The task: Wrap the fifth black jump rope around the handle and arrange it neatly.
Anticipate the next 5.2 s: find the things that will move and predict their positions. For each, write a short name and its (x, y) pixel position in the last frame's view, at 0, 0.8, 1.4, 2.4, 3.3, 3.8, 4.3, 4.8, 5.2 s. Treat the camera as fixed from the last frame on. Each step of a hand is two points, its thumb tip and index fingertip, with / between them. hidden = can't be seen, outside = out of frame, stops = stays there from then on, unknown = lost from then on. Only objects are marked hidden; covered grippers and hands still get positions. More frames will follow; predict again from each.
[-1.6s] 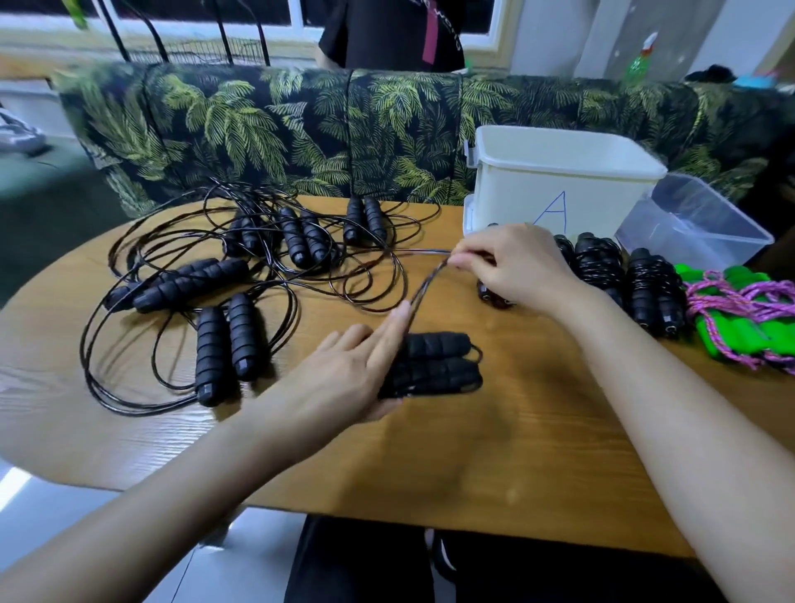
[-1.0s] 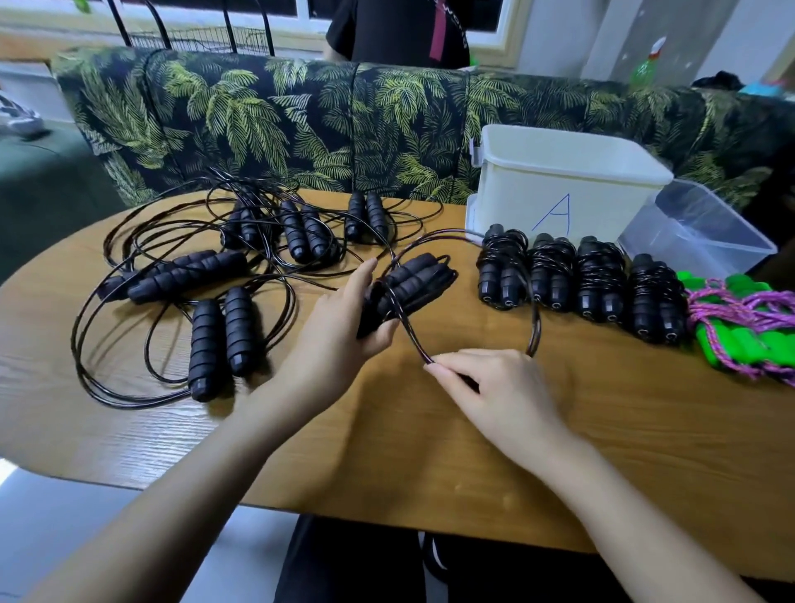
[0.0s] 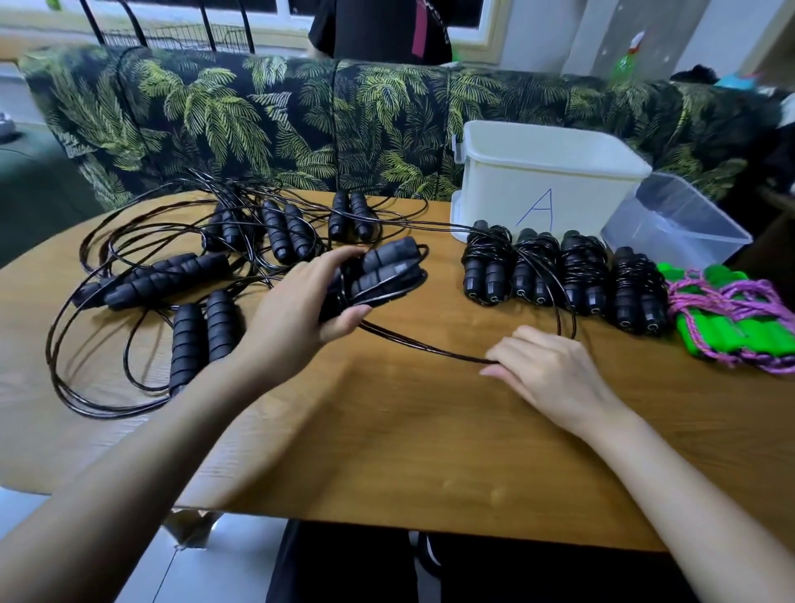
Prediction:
black jump rope: (370, 279) (395, 327) (396, 285) (368, 265) (359, 262) (425, 355) (395, 300) (398, 303) (399, 287)
left hand: (367, 306)/(355, 251) (406, 369)/(377, 314) (415, 326)/(392, 242) (382, 293)/(361, 234) (371, 281)/(353, 239) (430, 386)/(435, 302) (419, 342)/(377, 269) (420, 310)/(404, 304) (410, 294)/(398, 284)
right hand: (483, 363)/(493, 362) (439, 232)/(442, 245) (435, 369)/(430, 345) (479, 386)/(495, 393) (485, 375)/(496, 391) (434, 245)/(447, 263) (441, 318)/(438, 354) (398, 340)/(412, 345) (398, 324)/(410, 318)

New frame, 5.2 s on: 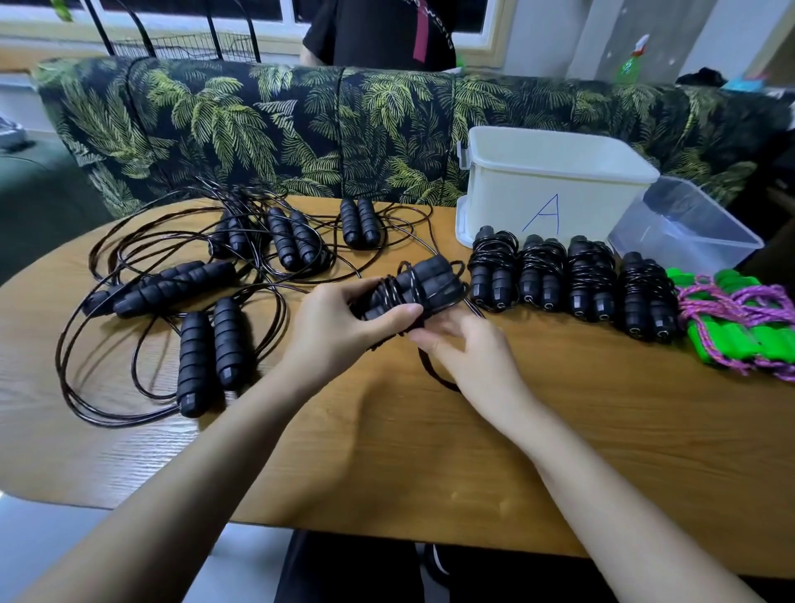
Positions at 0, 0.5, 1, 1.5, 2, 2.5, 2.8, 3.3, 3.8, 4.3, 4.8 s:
black jump rope: (406, 295) (421, 320) (421, 345) (455, 288) (467, 280) (466, 292) (468, 289) (470, 290) (471, 291) (453, 294) (449, 298)
left hand: (418, 303)/(405, 292) (431, 326)/(422, 320) (394, 271)/(403, 310) (452, 319)/(435, 271) (468, 291)/(460, 271) (450, 296)/(451, 275) (451, 299)/(447, 272) (452, 297)/(448, 267) (448, 293)/(451, 269) (450, 288)/(435, 249) (439, 282)/(424, 251)
right hand: (405, 332)/(416, 326) (405, 362)/(425, 337) (424, 366)/(430, 297) (462, 283)/(473, 264) (445, 312)/(484, 245) (437, 334)/(479, 255) (446, 323)/(471, 261) (450, 318)/(458, 264) (457, 317)/(479, 259) (448, 315)/(467, 262) (464, 308)/(473, 263)

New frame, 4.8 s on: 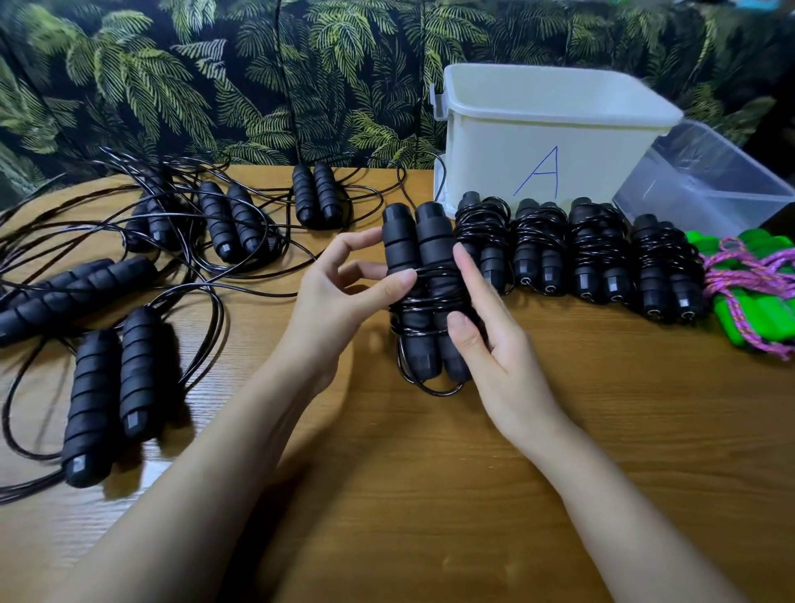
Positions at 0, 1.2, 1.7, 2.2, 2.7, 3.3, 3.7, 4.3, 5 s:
black jump rope: (427, 296) (459, 294) (440, 299) (435, 301) (437, 307) (428, 306) (428, 307) (428, 308) (446, 300)
left hand: (411, 277)/(391, 233) (437, 304)/(424, 238) (428, 301)/(410, 228) (431, 298)/(406, 235) (424, 292)/(404, 240) (420, 292)/(390, 245) (423, 292)/(394, 246) (430, 290)/(394, 240) (438, 305)/(422, 235)
right hand: (448, 309)/(457, 246) (431, 340)/(452, 252) (429, 337)/(447, 254) (424, 334)/(453, 253) (435, 326)/(465, 251) (439, 323)/(450, 253) (440, 322)/(455, 251) (457, 324)/(448, 259) (410, 344)/(468, 248)

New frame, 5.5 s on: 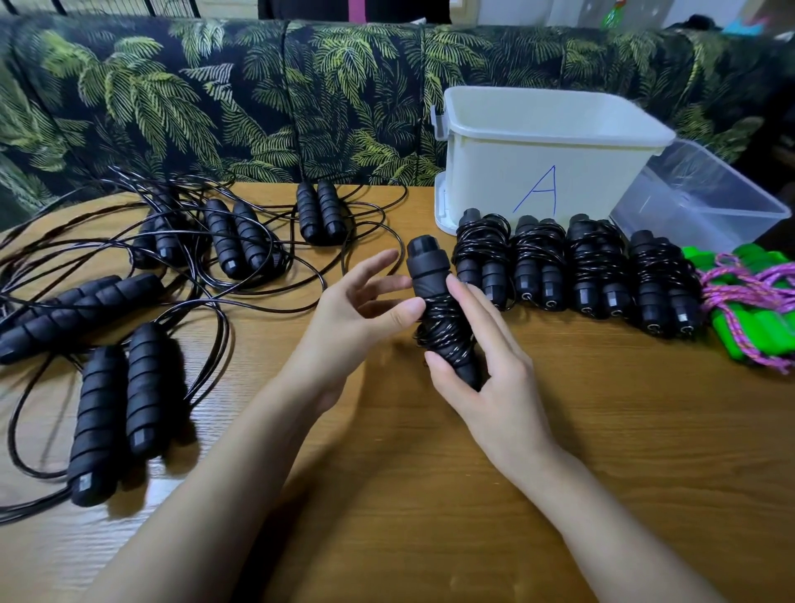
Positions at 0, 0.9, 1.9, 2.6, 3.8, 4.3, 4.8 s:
left hand: (419, 308)/(402, 251) (428, 305)/(404, 254) (438, 317)/(411, 266) (437, 311)/(428, 259) (434, 303)/(416, 251) (433, 305)/(401, 260) (443, 314)/(414, 257)
right hand: (429, 352)/(453, 276) (421, 351)/(467, 266) (403, 370)/(469, 265) (417, 357)/(475, 262) (435, 344)/(474, 261) (459, 325)/(469, 264) (398, 371)/(476, 260)

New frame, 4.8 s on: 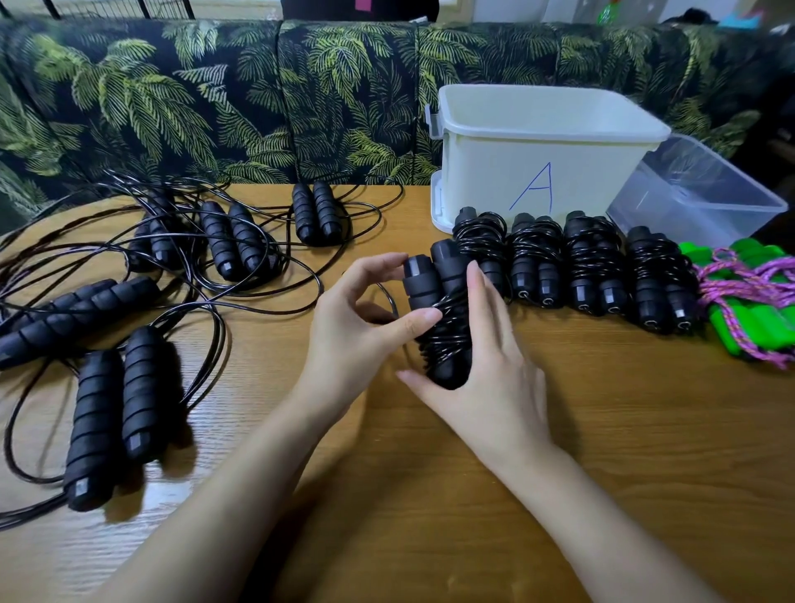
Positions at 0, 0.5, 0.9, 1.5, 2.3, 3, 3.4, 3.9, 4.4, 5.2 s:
left hand: (438, 313)/(408, 257) (434, 309)/(419, 250) (432, 306)/(419, 255) (429, 300)/(407, 248) (431, 303)/(407, 241) (415, 291)/(412, 260) (407, 288)/(401, 243) (410, 288)/(395, 251) (430, 304)/(413, 258) (423, 301)/(412, 256)
right hand: (394, 371)/(470, 258) (423, 343)/(458, 267) (426, 338)/(459, 269) (433, 340)/(460, 268) (410, 347)/(441, 264) (431, 335)/(468, 260) (427, 335)/(462, 255) (448, 319)/(462, 256) (424, 357)/(446, 265) (415, 349)/(433, 272)

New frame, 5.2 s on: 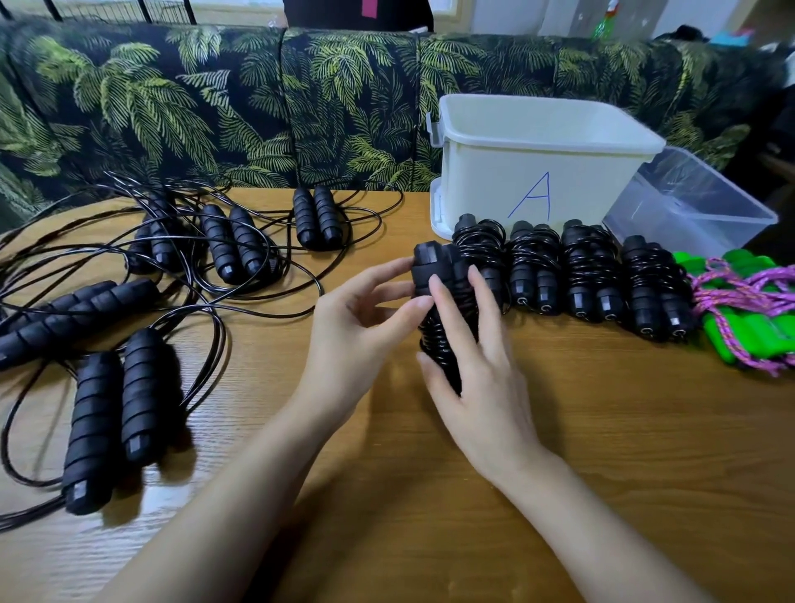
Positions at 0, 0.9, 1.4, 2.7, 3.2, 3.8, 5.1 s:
black jump rope: (448, 320) (443, 327) (430, 326) (453, 324) (437, 339) stops
left hand: (425, 306)/(415, 261) (410, 297)/(404, 258) (418, 302)/(404, 258) (420, 301)/(406, 315) (388, 304)/(404, 289) (393, 317)/(398, 294) (394, 282)/(415, 287)
right hand: (416, 354)/(436, 278) (423, 354)/(447, 273) (434, 345)/(429, 276) (434, 369)/(454, 286) (429, 381)/(430, 296) (428, 380)/(434, 284) (416, 382)/(423, 289)

